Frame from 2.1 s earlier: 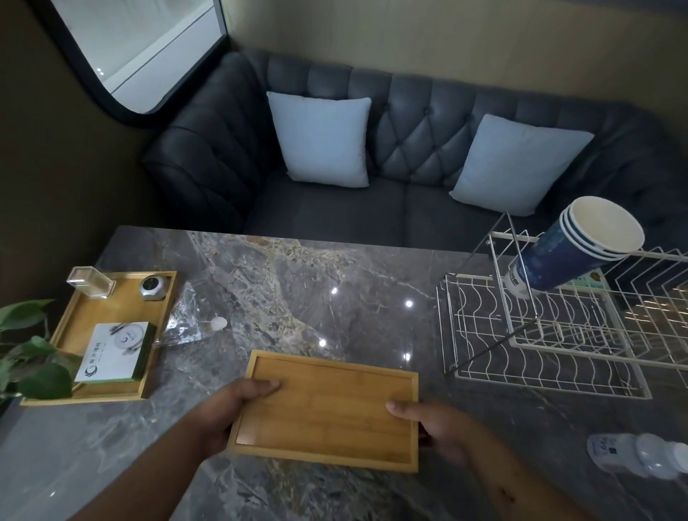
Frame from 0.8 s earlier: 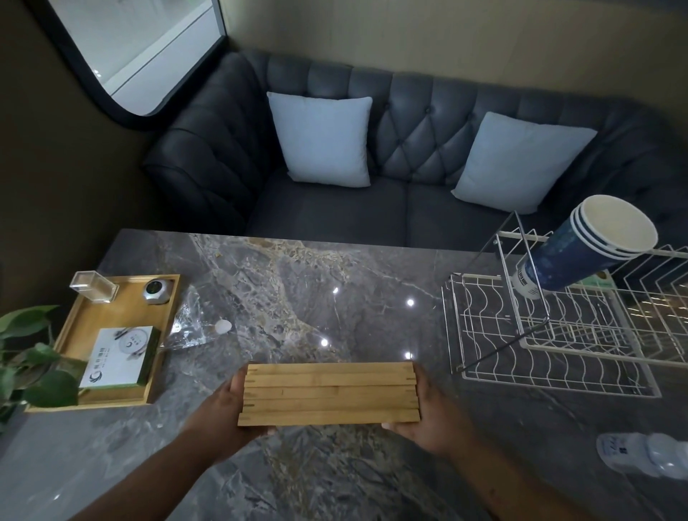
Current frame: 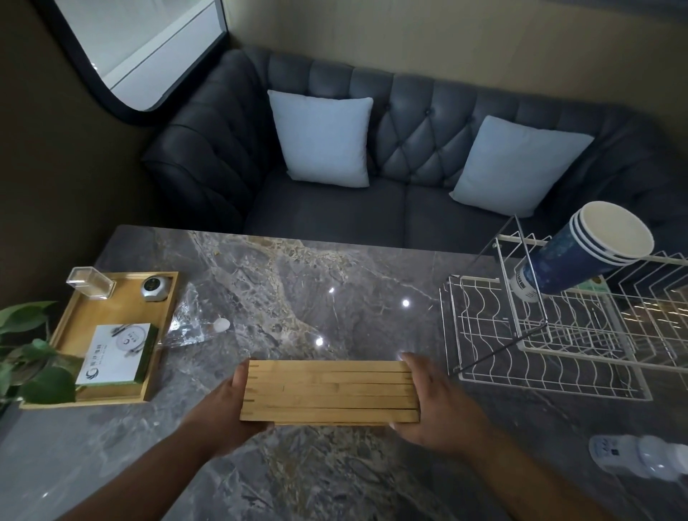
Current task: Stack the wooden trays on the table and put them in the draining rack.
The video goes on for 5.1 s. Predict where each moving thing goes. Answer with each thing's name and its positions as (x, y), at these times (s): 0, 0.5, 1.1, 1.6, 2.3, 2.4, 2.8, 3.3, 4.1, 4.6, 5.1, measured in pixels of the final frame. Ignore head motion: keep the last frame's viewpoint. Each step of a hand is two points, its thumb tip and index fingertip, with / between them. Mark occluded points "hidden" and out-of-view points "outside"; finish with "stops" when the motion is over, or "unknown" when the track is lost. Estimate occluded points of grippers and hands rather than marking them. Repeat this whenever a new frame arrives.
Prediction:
stack of wooden trays: (330, 393) (316, 392) (314, 384) (320, 376) (332, 372) (337, 372) (335, 371) (335, 371) (328, 368) (335, 371) (341, 386)
left hand: (272, 422)/(260, 358) (269, 424)/(261, 363) (274, 422)/(260, 373) (308, 382)/(309, 341) (324, 420)/(306, 355) (323, 421)/(305, 347) (316, 425)/(306, 353) (315, 417)/(306, 359) (312, 368)/(308, 325) (323, 387)/(324, 366) (329, 382)/(335, 377)
right hand: (390, 425)/(401, 354) (324, 421)/(316, 356) (320, 418)/(333, 344) (336, 387)/(353, 322) (349, 418)/(357, 345) (348, 419)/(356, 349) (352, 424)/(353, 352) (348, 423)/(357, 354) (347, 369)/(357, 326) (350, 355)/(339, 354) (355, 398)/(352, 396)

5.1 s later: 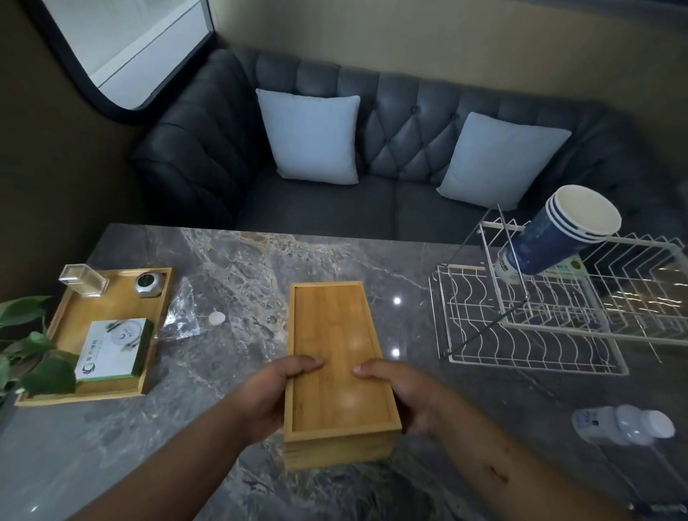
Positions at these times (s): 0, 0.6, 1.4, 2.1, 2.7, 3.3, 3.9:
stack of wooden trays: (337, 367) (394, 419) (489, 466) (554, 430) (535, 359) (514, 320) (505, 323)
left hand: (325, 362)/(331, 361) (400, 429)/(394, 421) (510, 476)/(480, 461) (583, 463)/(540, 448) (567, 391)/(550, 383) (547, 355)/(518, 357) (528, 351)/(498, 355)
right hand: (351, 377)/(347, 378) (433, 450)/(411, 440) (537, 503)/(507, 485) (619, 471)/(584, 458) (594, 410)/(555, 400) (560, 355)/(531, 354) (545, 354)/(523, 358)

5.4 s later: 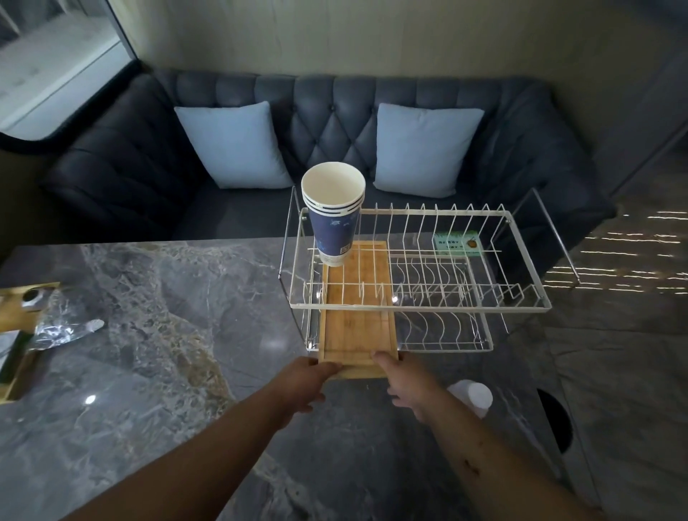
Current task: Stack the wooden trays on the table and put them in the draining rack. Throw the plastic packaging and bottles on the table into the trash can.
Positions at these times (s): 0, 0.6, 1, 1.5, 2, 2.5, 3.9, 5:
small white plastic bottle: (471, 397) (471, 397) (471, 397) (471, 397) (457, 400) (349, 431) (160, 369) (225, 400)
clear plastic packaging: (62, 325) (62, 325) (62, 325) (62, 325) (62, 325) (62, 325) (62, 325) (159, 379)
left hand: (339, 362)/(333, 367) (315, 444)/(310, 414) (304, 474)/(308, 430) (355, 465)/(351, 419) (344, 451)/(336, 412) (262, 438)/(261, 406) (60, 332)/(59, 293) (159, 377)/(169, 349)
right hand: (372, 347)/(381, 357) (373, 444)/(381, 442) (397, 503)/(411, 481) (466, 443)/(492, 411) (448, 419)/(464, 394) (332, 443)/(349, 418) (112, 364)/(142, 346) (194, 402)/(224, 382)

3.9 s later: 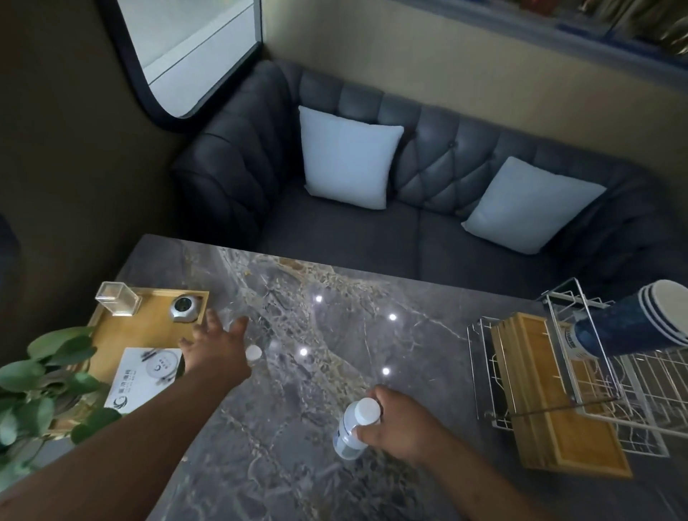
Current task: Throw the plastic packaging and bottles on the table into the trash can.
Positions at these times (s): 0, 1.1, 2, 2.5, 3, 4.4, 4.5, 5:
small white plastic bottle: (356, 428) (437, 478) outside outside outside outside outside outside
clear plastic packaging: (246, 349) (360, 440) (512, 470) outside outside outside outside outside
left hand: (248, 366)/(241, 316) (373, 443)/(368, 406) (531, 517)/(537, 485) outside/(558, 513) outside outside outside outside
right hand: (355, 432)/(369, 409) (463, 498)/(475, 473) outside outside outside outside outside outside

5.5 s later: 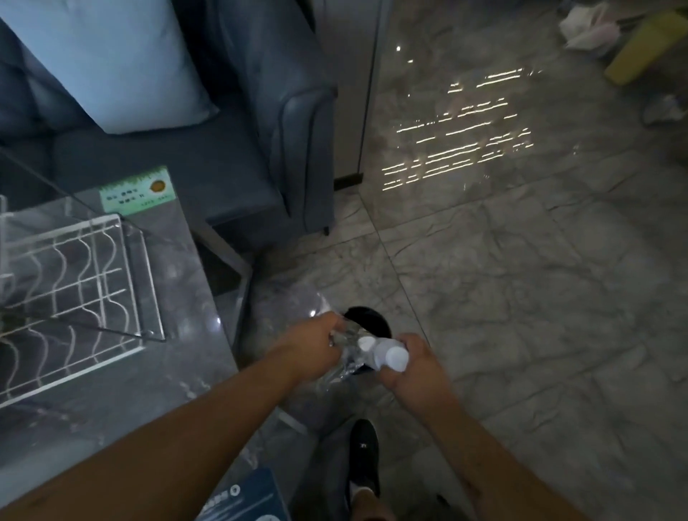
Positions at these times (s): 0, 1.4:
clear plastic packaging: (340, 352) (358, 358)
left hand: (340, 346)/(342, 330) (354, 351)/(355, 343)
right hand: (380, 370)/(397, 342) (373, 361)/(384, 347)

